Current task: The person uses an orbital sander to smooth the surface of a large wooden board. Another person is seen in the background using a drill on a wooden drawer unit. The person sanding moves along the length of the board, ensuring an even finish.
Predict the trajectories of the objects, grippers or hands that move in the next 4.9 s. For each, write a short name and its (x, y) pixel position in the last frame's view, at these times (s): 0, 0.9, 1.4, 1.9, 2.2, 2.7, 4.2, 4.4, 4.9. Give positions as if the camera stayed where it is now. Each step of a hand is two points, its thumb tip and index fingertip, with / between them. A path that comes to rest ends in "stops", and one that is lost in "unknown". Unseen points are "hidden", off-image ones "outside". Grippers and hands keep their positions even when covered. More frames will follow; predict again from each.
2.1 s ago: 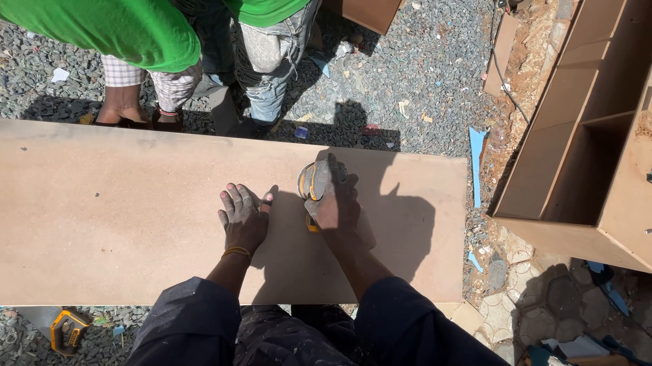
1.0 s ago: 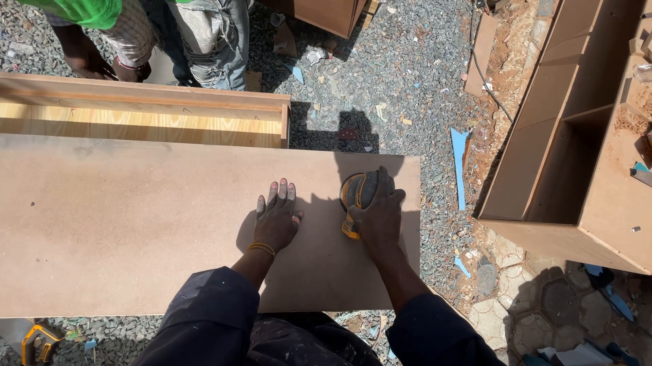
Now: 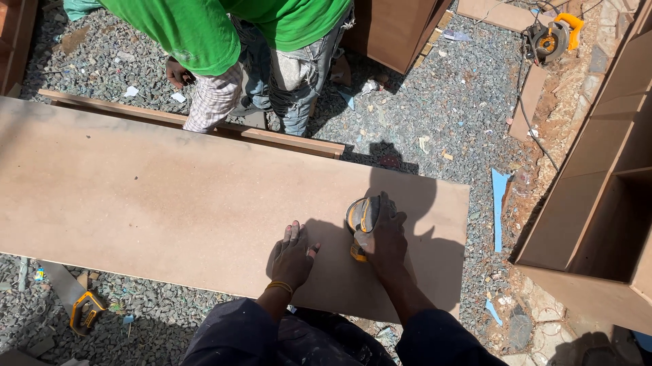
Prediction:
orange and grey orbital sander: (364, 222) (299, 216) (259, 239) (247, 238) (250, 251) (292, 255) (419, 262) (411, 280) (426, 314)
left hand: (317, 242)/(303, 227) (252, 234)/(252, 233) (214, 230)/(227, 232) (210, 235)/(224, 248) (232, 244)/(242, 242) (259, 251)/(256, 248) (362, 270)/(349, 262) (368, 260)/(354, 259) (392, 262)/(389, 252)
right hand: (360, 232)/(387, 195) (296, 228)/(317, 192) (248, 257)/(275, 221) (243, 258)/(260, 210) (242, 271)/(265, 224) (285, 271)/(313, 227) (417, 275)/(435, 233) (410, 299)/(430, 252) (418, 328)/(456, 286)

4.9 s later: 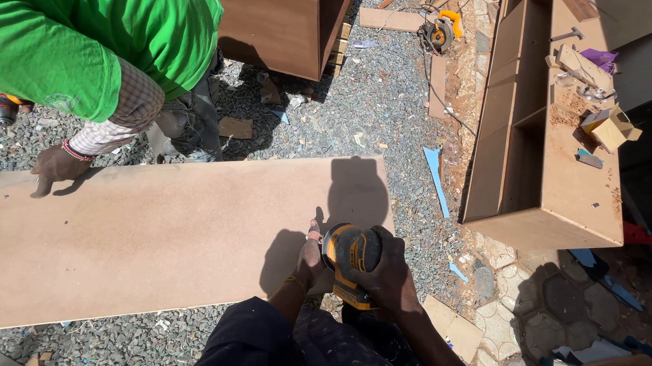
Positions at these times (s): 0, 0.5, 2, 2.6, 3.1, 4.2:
orange and grey orbital sander: (352, 259) (389, 250) (411, 228) (430, 175) (435, 166) (441, 170)
left hand: (327, 233)/(327, 227) (351, 223)/(353, 232) (372, 224)/(367, 221) (401, 197)/(385, 179) (397, 179)/(383, 165) (403, 184)/(389, 176)
right hand: (347, 271)/(373, 230) (382, 257)/(398, 221) (424, 242)/(405, 212) (446, 186)/(426, 161) (445, 179)/(429, 148) (456, 180)/(436, 154)

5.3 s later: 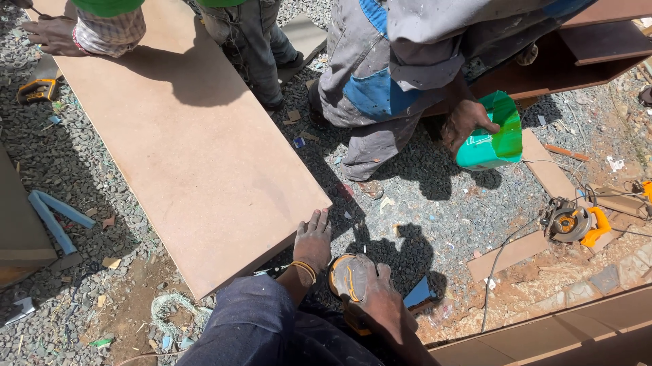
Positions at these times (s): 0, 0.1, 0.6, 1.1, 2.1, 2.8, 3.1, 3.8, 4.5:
orange and grey orbital sander: (349, 282) (349, 281) (348, 284) (350, 282) (345, 275) (317, 220) (289, 235) (351, 196) (205, 279)
left hand: (326, 241)/(329, 228) (325, 242)/(331, 222) (326, 239)/(332, 216) (326, 242)/(329, 228) (320, 242)/(327, 221) (276, 260)/(263, 235) (260, 250)/(259, 232) (273, 256)/(270, 235) (178, 250)/(187, 255)
right hand: (341, 298)/(366, 266) (337, 293)/(364, 259) (347, 305)/(361, 261) (339, 293)/(369, 264) (348, 300)/(364, 259) (318, 235)/(327, 188) (295, 257)/(289, 219) (355, 212)/(375, 171) (199, 307)/(198, 258)

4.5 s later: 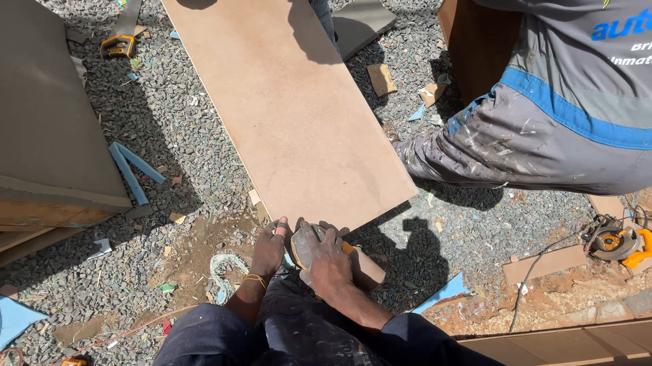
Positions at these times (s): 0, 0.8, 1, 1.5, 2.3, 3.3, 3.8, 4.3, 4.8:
orange and grey orbital sander: (312, 245) (363, 197) (347, 204) (340, 210) (333, 214) (299, 217) (261, 179) (245, 134) (213, 67)
left hand: (284, 216)/(283, 222) (298, 221)/(281, 225) (293, 221)/(290, 235) (303, 225)/(294, 235) (284, 227)/(292, 248) (232, 202)/(242, 215) (172, 155)/(180, 161) (194, 128)/(198, 123) (188, 74)/(190, 55)
right hand: (305, 268)/(306, 226) (361, 208)/(377, 174) (344, 216)/(359, 182) (343, 224)/(349, 182) (333, 228)/(344, 187) (297, 232)/(314, 192) (251, 180)/(293, 156) (237, 147)/(269, 121) (204, 73)/(241, 40)

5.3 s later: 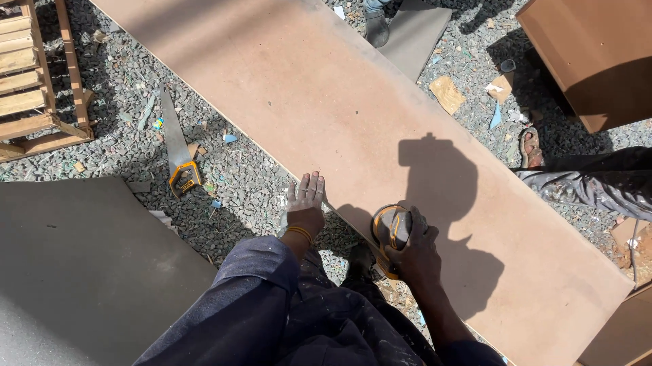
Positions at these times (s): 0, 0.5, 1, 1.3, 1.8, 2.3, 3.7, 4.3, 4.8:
orange and grey orbital sander: (392, 233) (364, 213) (332, 175) (336, 172) (324, 169) (338, 179) (344, 189) (381, 226) (380, 234)
left hand: (322, 213)/(321, 179) (321, 209)/(320, 186) (325, 218)/(324, 204) (330, 220)/(329, 202) (319, 215)/(317, 197) (329, 224)/(328, 206) (325, 227)/(330, 210) (326, 212)/(324, 174) (318, 210)/(324, 177)
right hand: (386, 249)/(415, 209) (362, 232)/(385, 188) (326, 197)/(349, 153) (319, 182)/(357, 152) (312, 180)/(342, 138) (321, 190)/(361, 157) (331, 201)/(362, 172) (372, 234)/(412, 210) (372, 245)/(411, 222)

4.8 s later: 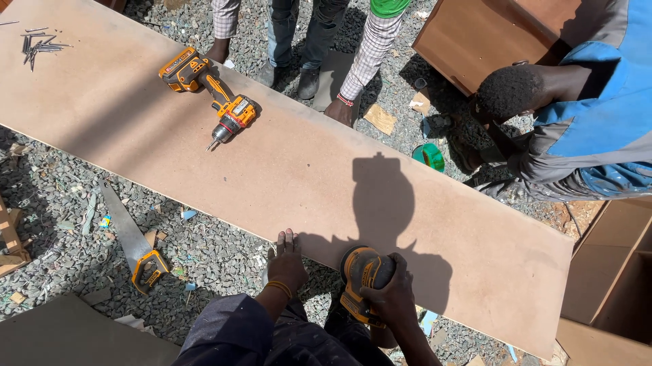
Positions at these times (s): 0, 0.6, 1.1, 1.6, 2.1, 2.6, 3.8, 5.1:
orange and grey orbital sander: (366, 279) (375, 306) (379, 365) (284, 347) (170, 315) (136, 235) outside outside
left hand: (301, 269)/(297, 235) (342, 260)/(347, 264) (335, 282)/(338, 272) (285, 289)/(268, 274) (181, 274)/(183, 248) (155, 234)/(155, 202) outside outside
right hand: (362, 292)/(388, 257) (379, 328)/(393, 272) outside/(380, 330) outside/(285, 314) (158, 349)/(174, 278) (118, 264)/(152, 199) outside outside

